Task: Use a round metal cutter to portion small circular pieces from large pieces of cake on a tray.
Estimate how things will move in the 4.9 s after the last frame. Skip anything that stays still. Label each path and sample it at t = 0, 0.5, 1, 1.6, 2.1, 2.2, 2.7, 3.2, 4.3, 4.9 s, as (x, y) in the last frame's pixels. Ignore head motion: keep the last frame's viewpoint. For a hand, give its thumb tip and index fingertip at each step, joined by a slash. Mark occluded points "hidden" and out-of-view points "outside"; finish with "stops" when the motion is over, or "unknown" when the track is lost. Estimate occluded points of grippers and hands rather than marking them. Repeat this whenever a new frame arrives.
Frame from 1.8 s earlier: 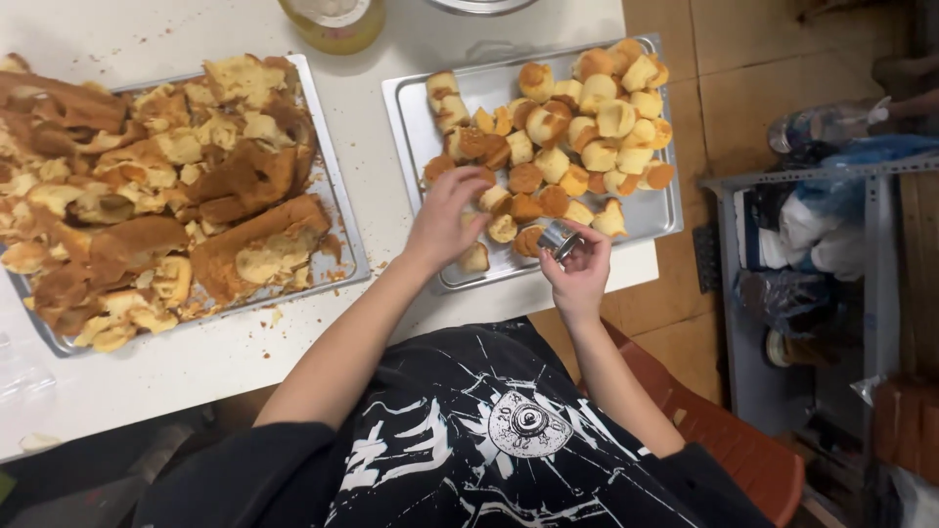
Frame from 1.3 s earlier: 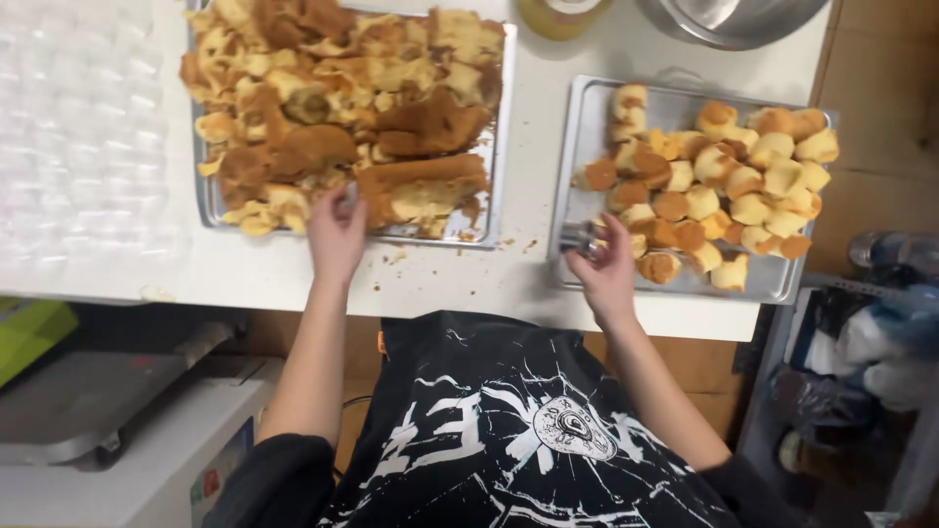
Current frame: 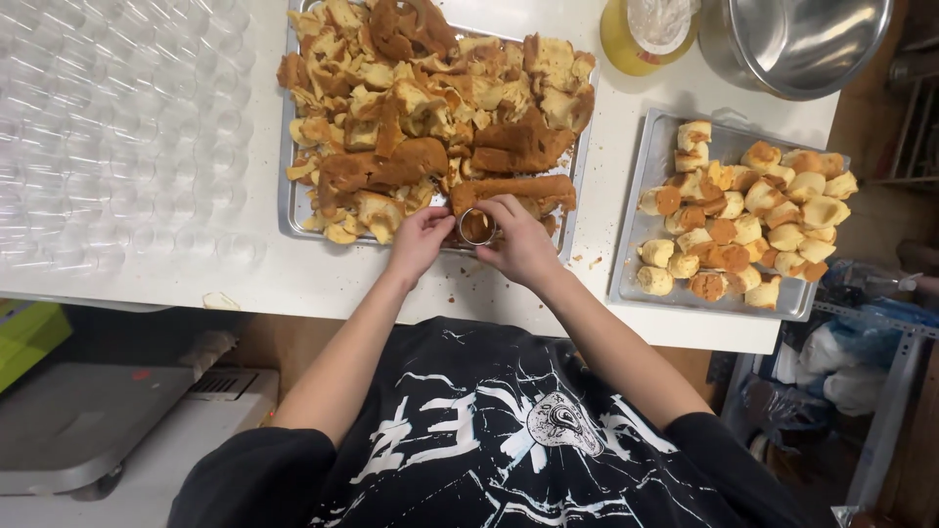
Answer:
round metal cutter: (475, 226) (490, 227) (559, 225) (570, 224) (559, 226) (563, 224) (566, 216) hidden hidden (569, 214)
long rectangular cake slab: (512, 199) (505, 201) (517, 211) (502, 230) (491, 229) (494, 230) (509, 229) (497, 225) (478, 220) (509, 221)
left hand: (450, 218)/(453, 213) (464, 232)/(450, 218) (477, 246)/(469, 182) (466, 227)/(451, 192) (512, 248)/(523, 234) (511, 246)/(513, 240) (535, 199)/(496, 208) (524, 199)/(492, 201) (479, 105)/(465, 109) (561, 155)/(561, 139)
right hand: (479, 250)/(476, 205) (489, 250)/(491, 204) (554, 238)/(569, 216) (563, 241)/(582, 218) (548, 239)/(566, 218) (549, 239)/(567, 220) (556, 231)/(572, 206) (527, 202)/(522, 196) (531, 211)/(533, 202) (576, 212)/(578, 197)

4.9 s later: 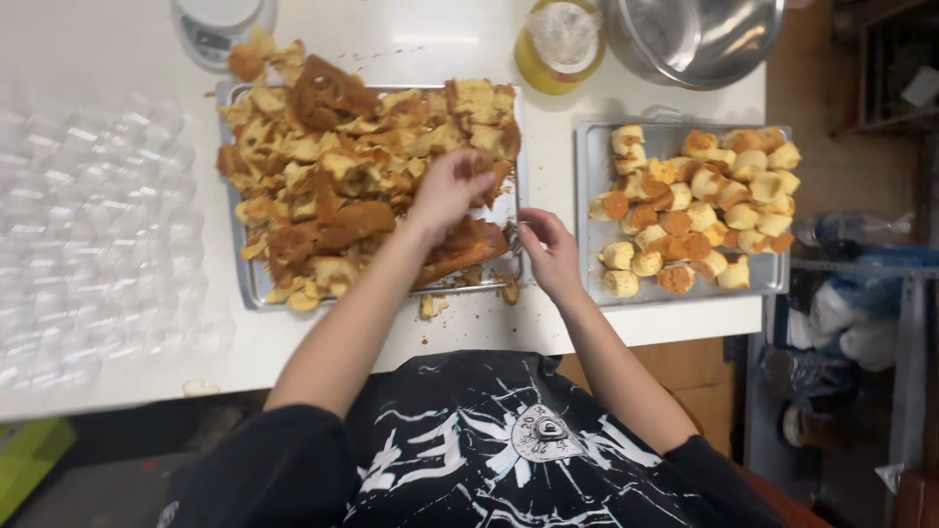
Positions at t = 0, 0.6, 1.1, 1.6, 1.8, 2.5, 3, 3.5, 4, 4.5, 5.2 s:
long rectangular cake slab: (461, 249) (458, 242) (442, 256) (447, 260) (455, 259) (449, 266) (456, 254) (454, 249) (463, 236) (456, 242) (458, 266)
small pale cake scrap: hidden hidden hidden hidden hidden hidden (504, 231) (508, 158) (529, 150) stops
left hand: (494, 180)/(492, 164) (480, 221)/(469, 211) (498, 238)/(467, 243) (481, 248)/(461, 244) (463, 260)/(458, 244) (447, 265)/(443, 241) (444, 255)/(435, 241) (420, 257)/(423, 255) (448, 225)/(454, 219) (442, 245)/(433, 223) (453, 276)/(446, 257)
right hand: (521, 229)/(522, 214) (509, 200)/(524, 190) (513, 233)/(520, 225) (475, 272)/(483, 233) (468, 267)/(474, 235) (458, 264)/(458, 241) (494, 232)/(493, 231) (509, 203)/(520, 180) (492, 256)/(494, 227) (511, 197)/(525, 189) (499, 199)/(515, 189)

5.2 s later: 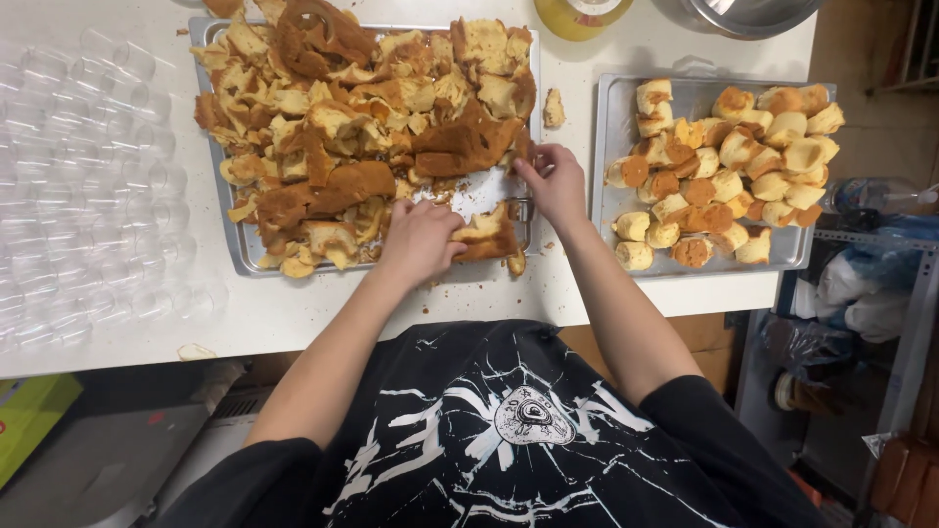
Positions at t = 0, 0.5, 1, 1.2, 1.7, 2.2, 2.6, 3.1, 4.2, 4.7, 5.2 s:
round metal cutter: (521, 210) (521, 210) (521, 210) (521, 210) (521, 210) (521, 210) (521, 210) (521, 210) (521, 220) (558, 206) (511, 224)
long rectangular cake slab: (469, 236) (464, 235) (464, 234) (450, 244) (461, 238) (454, 229) (459, 229) (466, 231) (458, 240) (459, 213) (448, 209)
small brown cake scrap: (524, 148) (522, 155) (522, 155) (522, 155) (522, 155) (523, 156) (513, 164) (513, 164) hidden hidden hidden
small pale cake scrap: (553, 109) (553, 109) (553, 109) (553, 109) (553, 109) (553, 109) (553, 109) (550, 119) (527, 156) hidden hidden
left hand: (465, 248)/(459, 227) (461, 236)/(461, 226) (453, 225)/(452, 216) (449, 187)/(442, 162) (449, 216)/(449, 197) (514, 182)/(509, 173) (487, 202)/(481, 169) (477, 245)/(472, 220) (422, 253)/(411, 207) (432, 264)/(439, 226) (422, 238)/(400, 206)
right hand: (516, 165)/(535, 154) (485, 241)/(486, 218) (482, 243)/(486, 223) (484, 255)/(487, 237) (495, 231)/(502, 225) (520, 168)/(536, 155) (553, 144)/(560, 144) (542, 141)/(546, 130) (528, 229)/(524, 214) (541, 221)/(546, 213) (499, 236)/(528, 204)

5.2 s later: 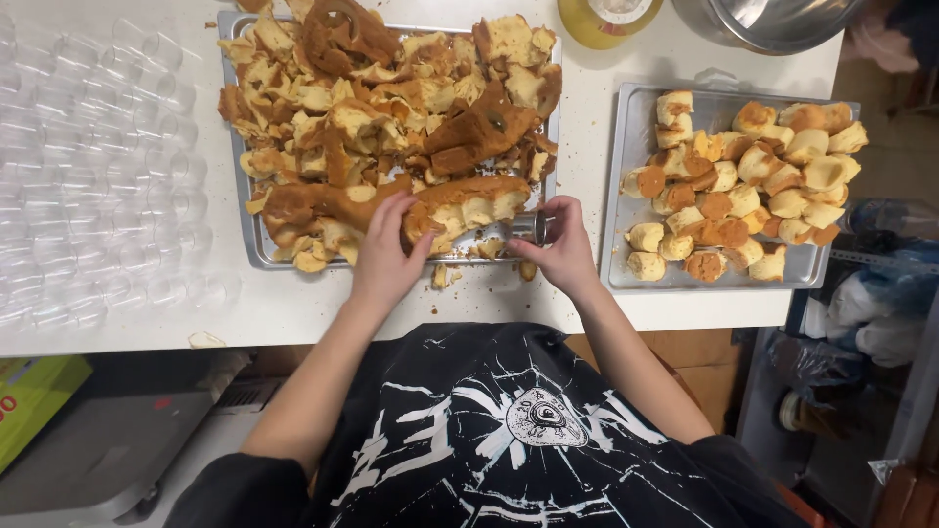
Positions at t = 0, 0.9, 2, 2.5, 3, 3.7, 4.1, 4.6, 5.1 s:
round metal cutter: (528, 227) (514, 226) hidden hidden hidden (511, 200) (504, 207) (517, 206) (504, 205)
left hand: (436, 236)/(416, 202) (429, 229)/(407, 197) (576, 227)/(571, 179) (580, 236)/(583, 177) (569, 236)/(576, 184) (474, 224)/(481, 179) (473, 209)/(481, 187) (522, 223)/(497, 182) (499, 206)/(502, 186)
right hand: (513, 238)/(545, 208) (500, 250)/(514, 206) (573, 234)/(600, 204) (588, 238)/(607, 214) (578, 240)/(592, 217) (504, 223)/(505, 182) (528, 228)/(507, 199) (507, 235)/(518, 195) (522, 209)/(515, 197)

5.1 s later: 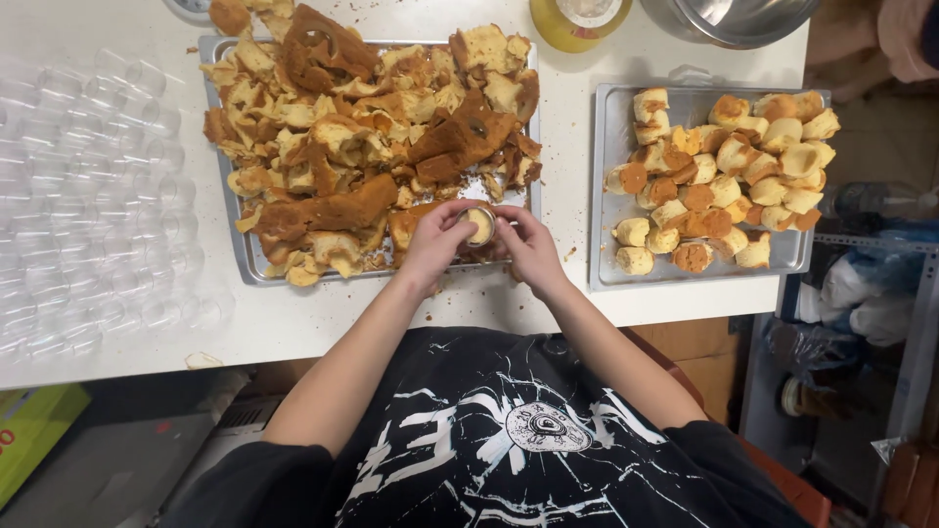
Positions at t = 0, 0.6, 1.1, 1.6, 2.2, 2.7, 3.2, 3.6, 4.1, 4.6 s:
round metal cutter: (477, 226) (483, 228) (493, 214) (493, 237) (571, 225) (571, 225) (568, 230) (556, 226) (490, 241) (435, 238)
long rectangular cake slab: (433, 230) (433, 230) (433, 230) (433, 230) (433, 230) (447, 227) (450, 227) (453, 235) (447, 230) (430, 234)
small round cake piece: (477, 226) (481, 223) (491, 195) (502, 207) (644, 190) (626, 204) stops
left hand: (475, 224)/(478, 204) (485, 235)/(478, 207) (483, 220)/(483, 186) (489, 230)/(489, 195) (486, 232)/(483, 219) (435, 245)/(432, 231) (432, 248)/(427, 229) (489, 258)/(486, 244) (444, 253)/(438, 228) (423, 254)/(410, 226)
right hand: (498, 224)/(491, 213) (490, 234)/(490, 212) (500, 227)/(503, 202) (527, 211)/(514, 208) (627, 195)/(651, 182) (604, 221)/(624, 202) (555, 228)/(568, 212) (557, 220)/(563, 197) (489, 256)/(492, 216) (446, 256)/(439, 214)

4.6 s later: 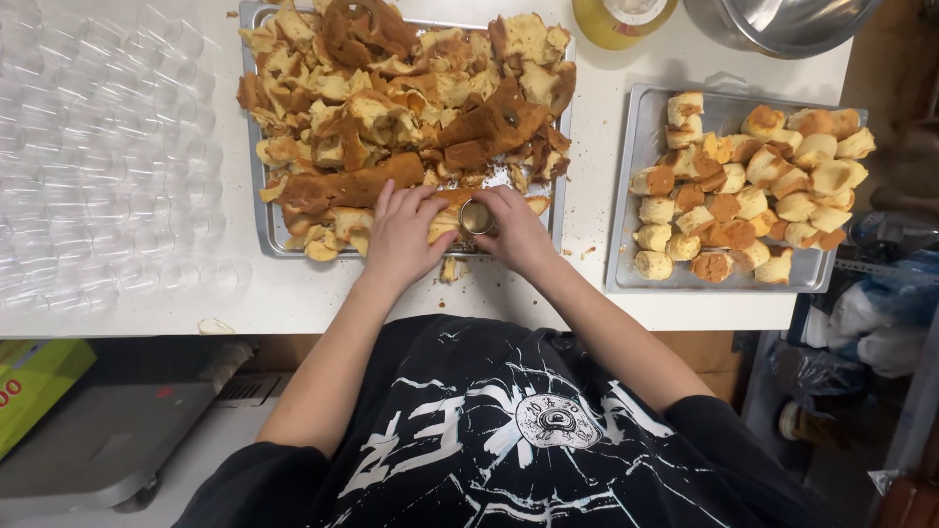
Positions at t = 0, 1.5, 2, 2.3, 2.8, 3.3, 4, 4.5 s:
round metal cutter: (475, 217) hidden (480, 201) (470, 211) (474, 227) (502, 238) (592, 256) (677, 281)
small round cake piece: hidden hidden (480, 201) (469, 211) (483, 223) (500, 237) (521, 227) (697, 200)
left hand: (454, 235)/(444, 205) (534, 235)/(546, 190) (472, 184)/(469, 164) (462, 241)/(455, 183) (443, 240)/(448, 196) (514, 232)/(508, 207) (529, 235)/(527, 200) (702, 218)/(683, 168)
right hand: (476, 239)/(474, 196) (536, 256)/(546, 232) (526, 244)/(532, 219) (472, 231)/(473, 191) (487, 246)/(473, 221) (492, 262)/(498, 216) (586, 273)/(604, 239) (665, 296)/(682, 268)

